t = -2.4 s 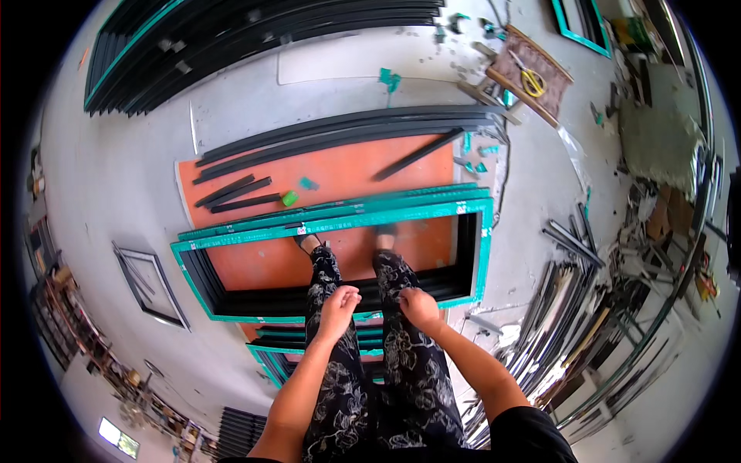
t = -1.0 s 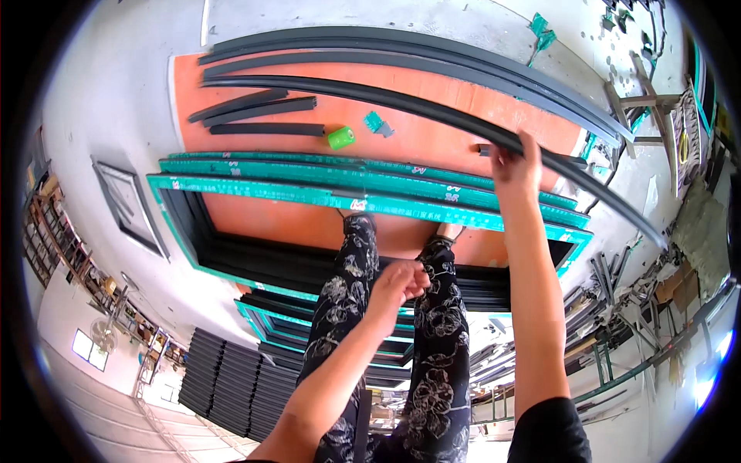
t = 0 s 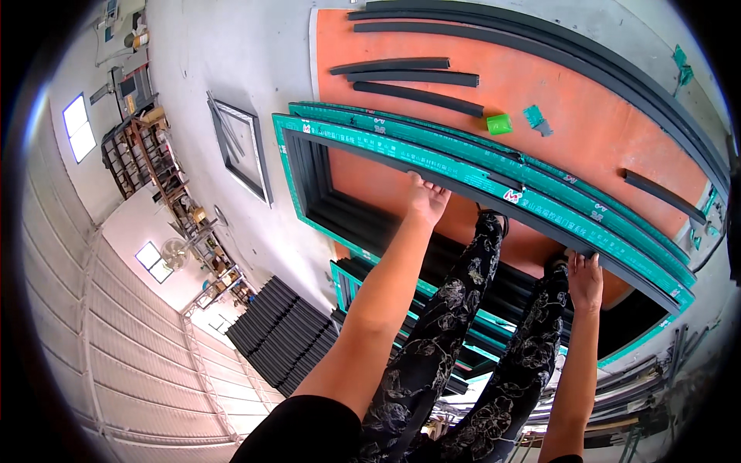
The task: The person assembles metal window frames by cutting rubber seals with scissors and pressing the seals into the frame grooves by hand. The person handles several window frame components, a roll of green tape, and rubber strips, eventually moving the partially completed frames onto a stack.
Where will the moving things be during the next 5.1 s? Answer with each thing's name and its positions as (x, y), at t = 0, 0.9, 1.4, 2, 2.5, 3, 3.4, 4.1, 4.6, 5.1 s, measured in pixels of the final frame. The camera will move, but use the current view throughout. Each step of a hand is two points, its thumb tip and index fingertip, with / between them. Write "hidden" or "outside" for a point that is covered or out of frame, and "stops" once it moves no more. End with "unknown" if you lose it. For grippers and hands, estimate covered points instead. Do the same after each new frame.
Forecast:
long dark gray strip: (504, 208) (516, 211) (538, 223) (533, 222) (534, 220) hidden hidden hidden hidden hidden
long dark gray strip: (533, 47) (533, 47) (533, 47) (533, 47) (533, 47) (554, 67) (538, 83) (524, 105) (447, 313) (434, 296)
left hand: (411, 168)/(431, 172) (426, 168)/(436, 162) (387, 156)/(401, 157) (378, 157)/(390, 153) (478, 224)/(487, 230) (546, 281)/(552, 285) (553, 266)/(562, 272) (555, 263)/(550, 255) (436, 341)/(419, 327) (516, 376)/(507, 379)
right hand: (600, 256)/(593, 247) (613, 256)/(596, 249) (638, 276)/(626, 253) (633, 270)/(625, 255) (621, 245)/(615, 257) (608, 84)/(609, 83) (593, 110)/(593, 97) (580, 136)/(579, 121) (442, 311)/(421, 296) (427, 324)/(432, 310)

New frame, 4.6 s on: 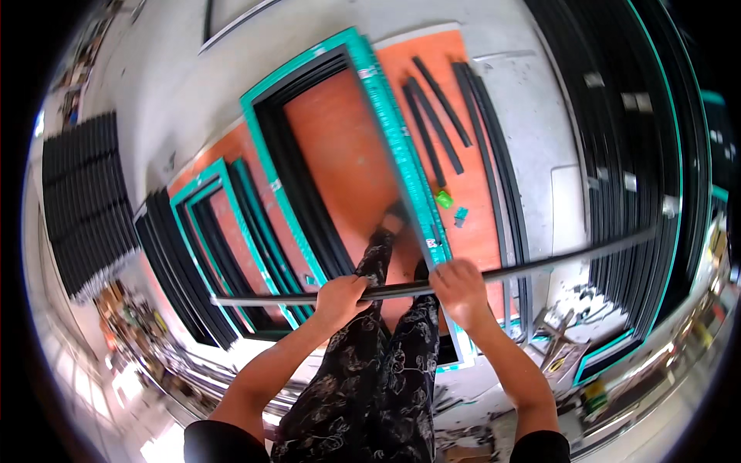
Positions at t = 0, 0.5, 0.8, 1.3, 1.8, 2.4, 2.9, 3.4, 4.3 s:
long dark gray strip: (419, 288) (336, 275) (326, 256) (332, 253) (339, 283) (356, 297) (358, 298) (355, 292) hidden
left hand: (368, 302)/(363, 287) (367, 351)/(355, 352) (393, 359)/(384, 355) (387, 329)/(378, 324) (380, 332)/(375, 333) (392, 342)/(387, 332) (388, 343)/(383, 334) (385, 341)/(388, 330) (370, 309)/(370, 305)
right hand: (441, 287)/(437, 275) (340, 285)/(345, 276) (332, 266)/(337, 257) (326, 237)/(331, 227) (323, 227)/(328, 213) (317, 224)/(324, 217) (319, 218)/(326, 216) (319, 223)/(331, 214) (434, 321)/(433, 320)

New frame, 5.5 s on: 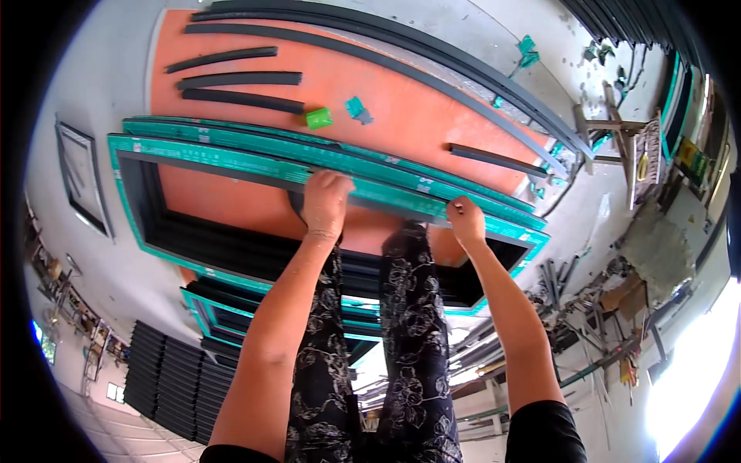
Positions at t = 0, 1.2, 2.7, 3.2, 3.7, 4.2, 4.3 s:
yellow-handled scissors: (643, 163) (643, 163) (643, 163) (643, 163) (624, 162) (488, 219) (415, 255)
left hand: (349, 187)/(348, 185) (349, 189)/(350, 187) (353, 202)/(342, 195) (360, 191)/(355, 187) (347, 176)/(346, 186) (340, 182)/(343, 189) (344, 186)/(348, 194)
right hand: (449, 206)/(450, 206) (395, 167)/(401, 171) (395, 173)/(401, 175) (583, 168)/(581, 163) (620, 169)/(623, 167) (473, 234)/(472, 220) (406, 270)/(395, 260)

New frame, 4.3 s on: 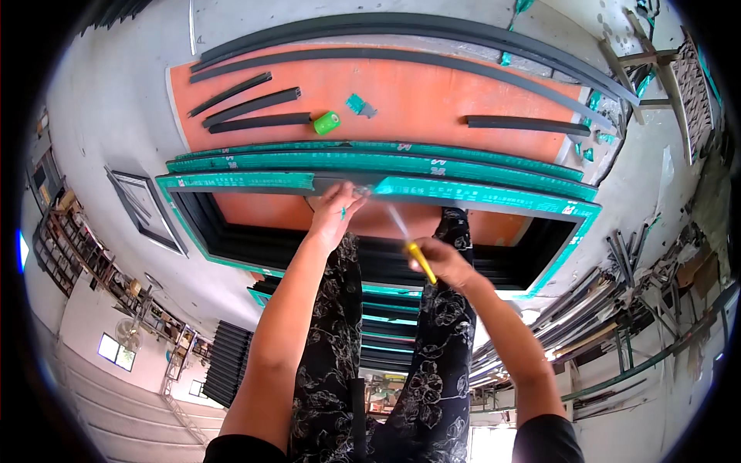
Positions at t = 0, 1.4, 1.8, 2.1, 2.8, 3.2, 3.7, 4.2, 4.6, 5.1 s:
window frame with teal film: (388, 188) (388, 188) (388, 188) (388, 188) (388, 188) (388, 188) (388, 188) (375, 183) (440, 194) (416, 190)
yellow-handled scissors: (411, 245) (324, 239) (308, 226) (299, 206) (425, 70) (432, 74) stops
scrap of teal protective film: (357, 194) (311, 180) (298, 187) (270, 203) (283, 206) (283, 201) stops
left hand: (346, 183)/(353, 190) (297, 185)/(291, 185) (287, 192)/(285, 192) (266, 199)/(265, 202) (266, 213)/(262, 205) (288, 178)/(290, 179) (305, 204)/(311, 216) (257, 170)/(279, 172) (352, 150)/(346, 155) (381, 195)/(378, 191)
right hand: (414, 260)/(409, 249) (326, 243)/(324, 249) (311, 232)/(303, 238) (305, 208)/(293, 213) (417, 94)/(432, 87) (377, 176)/(380, 193) (394, 198)/(393, 168) (435, 207)/(431, 173) (485, 238)/(496, 215) (377, 178)/(371, 164)

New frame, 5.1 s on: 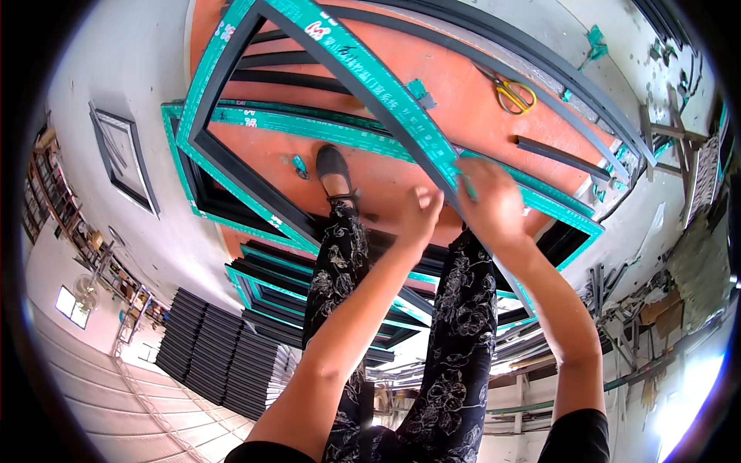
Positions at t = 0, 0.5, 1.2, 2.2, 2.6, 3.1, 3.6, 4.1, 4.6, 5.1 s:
window frame with teal film: (463, 197) (490, 229) stops
green tape roll: (392, 99) (397, 98) (341, 219) (548, 389) (502, 399) (458, 444) (466, 428) (534, 269) hidden hidden
left hand: (438, 196)/(429, 190) (414, 246)/(420, 247) (313, 219)/(332, 217) (538, 387)/(538, 382) (494, 398)/(485, 394) (425, 447)/(422, 447) (440, 444)/(440, 439) (467, 285)/(463, 287) (486, 235)/(483, 229) (480, 219)/(489, 216)
right hand: (463, 183)/(461, 166) (381, 101)/(411, 86) (341, 238)/(342, 194) (546, 404)/(572, 395) (500, 414)/(518, 406) outside/(456, 442) (468, 432)/(453, 419) (535, 270)/(539, 262) (485, 221)/(486, 234) (504, 259)/(516, 238)

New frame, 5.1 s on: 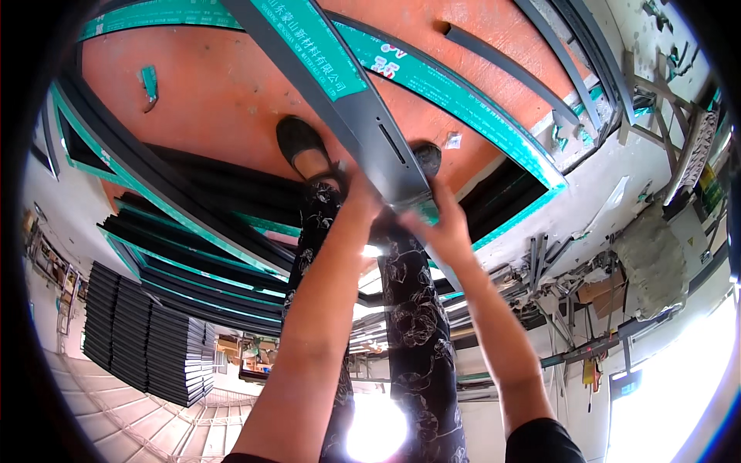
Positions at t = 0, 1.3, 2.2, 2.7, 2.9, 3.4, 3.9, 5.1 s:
window frame with teal film: (376, 139) (365, 141) (365, 141) (365, 141) (365, 141) (374, 138) (380, 142) (268, 303)
green tape roll: hidden hidden (456, 221) (378, 235) (346, 240) (479, 220) (508, 349) (350, 443)
left hand: (377, 147)/(392, 145) (370, 141)/(385, 148) (368, 220)/(389, 224) (375, 150)/(384, 151) (357, 236)/(358, 221) (445, 223)/(448, 205) (457, 171)/(451, 175) (319, 439)/(303, 441)
right hand: (409, 204)/(432, 173) (381, 152)/(378, 148) (444, 228)/(457, 197) (406, 161)/(401, 153) (426, 216)/(433, 196) (453, 224)/(482, 202) (464, 338)/(513, 296) (376, 451)/(351, 384)

